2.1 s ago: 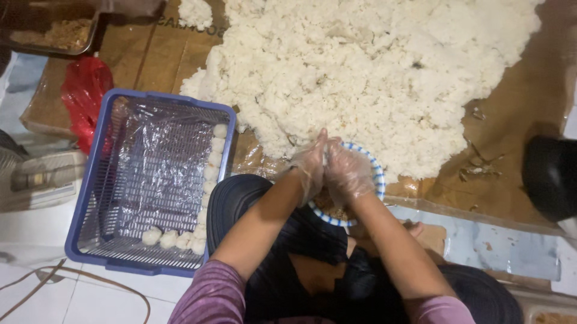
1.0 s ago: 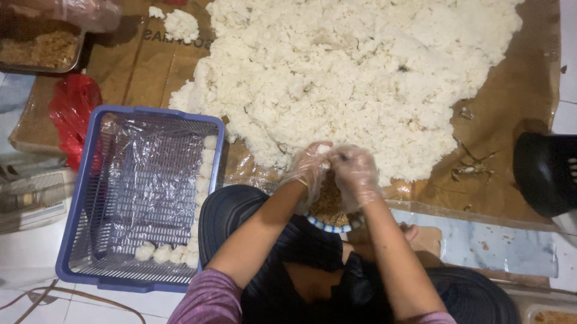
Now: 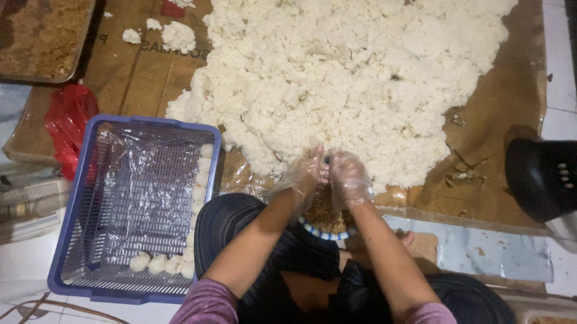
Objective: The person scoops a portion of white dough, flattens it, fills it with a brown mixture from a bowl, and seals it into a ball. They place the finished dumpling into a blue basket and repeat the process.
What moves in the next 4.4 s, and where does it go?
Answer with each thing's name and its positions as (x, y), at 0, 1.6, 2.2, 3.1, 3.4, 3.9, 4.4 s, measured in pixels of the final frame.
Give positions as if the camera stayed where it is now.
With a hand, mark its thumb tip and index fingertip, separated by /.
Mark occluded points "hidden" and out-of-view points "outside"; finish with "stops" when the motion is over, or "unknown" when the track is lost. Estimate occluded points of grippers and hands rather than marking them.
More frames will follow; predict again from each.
white dough ball: (325, 162) (123, 264) stops
white dough ball: hidden hidden (385, 133) (316, 167) (319, 169) (321, 165) (321, 176)
left hand: (318, 154)/(320, 164) (174, 182)/(170, 177) (179, 175)/(157, 168) (309, 155)/(314, 159) (318, 161)/(312, 166) (327, 167)/(327, 159) (325, 177)/(323, 166)
right hand: (334, 153)/(330, 166) (379, 140)/(383, 134) (377, 134)/(382, 134) (324, 183)/(330, 181) (337, 199)/(333, 193) (328, 165)/(326, 160) (321, 178)/(317, 171)

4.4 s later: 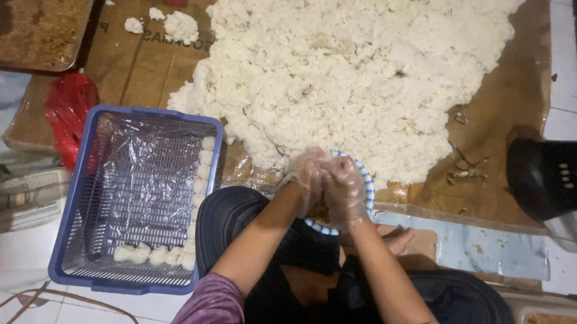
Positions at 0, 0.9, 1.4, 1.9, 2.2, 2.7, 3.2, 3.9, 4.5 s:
white dough ball: (324, 167) (322, 157) (324, 158) (321, 155) (321, 159) (262, 131) (110, 254) stops
white dough ball: hidden hidden hidden hidden hidden hidden hidden (361, 154) (321, 159)
left hand: (327, 170)/(325, 160) (314, 141)/(322, 166) (315, 138)/(322, 153) (320, 142)/(324, 153) (326, 163)/(320, 159) (269, 144)/(265, 128) (126, 241)/(122, 241) (310, 138)/(310, 135) (309, 142)/(325, 150)
right hand: (323, 170)/(319, 163) (322, 159)/(317, 147) (332, 158)/(329, 161) (317, 159)/(319, 165) (371, 118)/(373, 106) (377, 127)/(380, 117) (377, 140)/(379, 139) (358, 155)/(352, 151) (332, 163)/(340, 163)

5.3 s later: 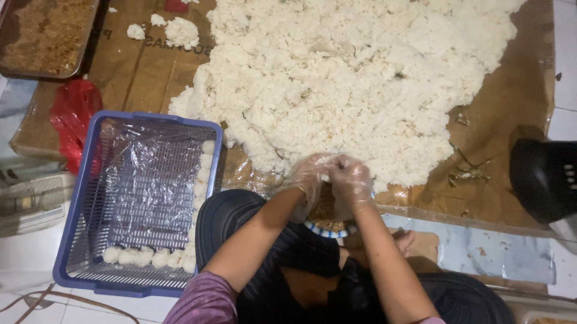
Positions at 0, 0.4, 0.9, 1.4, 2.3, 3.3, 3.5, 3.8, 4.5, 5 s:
white dough ball: (330, 167) (324, 167) (317, 167) (318, 147) (322, 162) (94, 239) (96, 236) (109, 238) stops
left hand: (331, 169)/(331, 161) (319, 168)/(324, 161) (323, 146)/(335, 163) (309, 139)/(323, 152) (334, 167)/(332, 156) (110, 237)/(103, 233) (102, 229)/(98, 229) (123, 240)/(112, 233) (184, 250)/(167, 246) (113, 253)/(106, 243)
right hand: (332, 162)/(330, 165) (325, 178)/(326, 158) (314, 175)/(313, 147) (326, 155)/(320, 143) (369, 111)/(373, 108) (377, 161)/(383, 152) (383, 162)/(390, 156) (387, 162)/(394, 154) (384, 165)/(388, 149) (384, 147)/(389, 146)

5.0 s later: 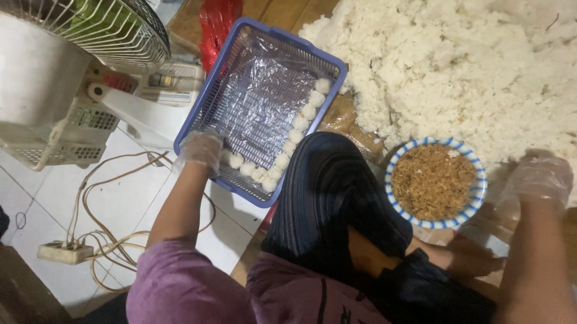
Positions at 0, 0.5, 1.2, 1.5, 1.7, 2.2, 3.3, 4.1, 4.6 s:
left hand: (216, 151)/(212, 141) (221, 154)/(211, 138) (270, 214)/(251, 183) (225, 148)/(220, 142) (216, 138)/(211, 133) (214, 152)/(210, 151) (179, 147)/(179, 139) (226, 148)/(213, 138) (345, 95)/(337, 70)
right hand: (523, 158)/(530, 159) (524, 162)/(537, 155) (522, 153)/(549, 135) (528, 159)/(552, 140) (513, 154)/(538, 135) (518, 166)/(546, 151) (219, 165)/(217, 156) (283, 128)/(277, 114) (513, 167)/(518, 158)

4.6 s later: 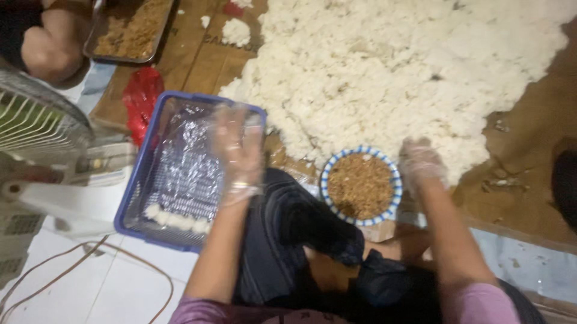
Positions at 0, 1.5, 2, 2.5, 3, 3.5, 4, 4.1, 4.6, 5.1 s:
white dough ball: (416, 147) (352, 154) (351, 155) (365, 156) (359, 157) (362, 158) (360, 149) (361, 152) (352, 154) (360, 162)
left hand: (256, 129)/(243, 112) (348, 132)/(371, 141) (352, 151)/(352, 147) (361, 157)/(365, 151) (365, 164)/(359, 158) (365, 145)/(370, 162) (357, 140)/(359, 152) (358, 145)/(357, 151) (350, 141)/(357, 162) (353, 163)/(360, 160)
right hand: (408, 155)/(409, 148) (354, 154)/(349, 147) (366, 181)/(360, 174) (363, 158)/(362, 161) (370, 163)/(365, 156) (356, 162)/(354, 159) (359, 157)/(358, 143) (360, 155)/(358, 142) (372, 156)/(378, 137) (365, 167)/(365, 168)

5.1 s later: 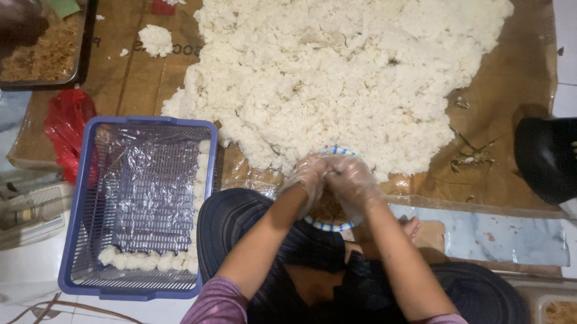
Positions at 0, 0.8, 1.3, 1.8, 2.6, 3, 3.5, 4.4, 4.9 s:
white dough ball: (326, 168) (167, 230) (174, 237) (181, 244) stops
white dough ball: hidden hidden (403, 150) (332, 156) (318, 158) (325, 173) (329, 169) (312, 170) (332, 170)
left hand: (321, 165)/(328, 160) (179, 200)/(166, 204) (199, 176)/(191, 168) (324, 142)/(337, 146) (318, 157)/(322, 156) (329, 165)/(336, 156) (325, 158)/(331, 152) (303, 148)/(336, 163) (318, 151)/(338, 163)
right hand: (333, 171)/(333, 172) (411, 186)/(416, 181) (390, 158)/(393, 152) (343, 156)/(333, 148) (336, 188)/(330, 187) (336, 168)/(331, 163) (338, 178)/(337, 176) (314, 182)/(312, 163) (338, 157)/(328, 161)

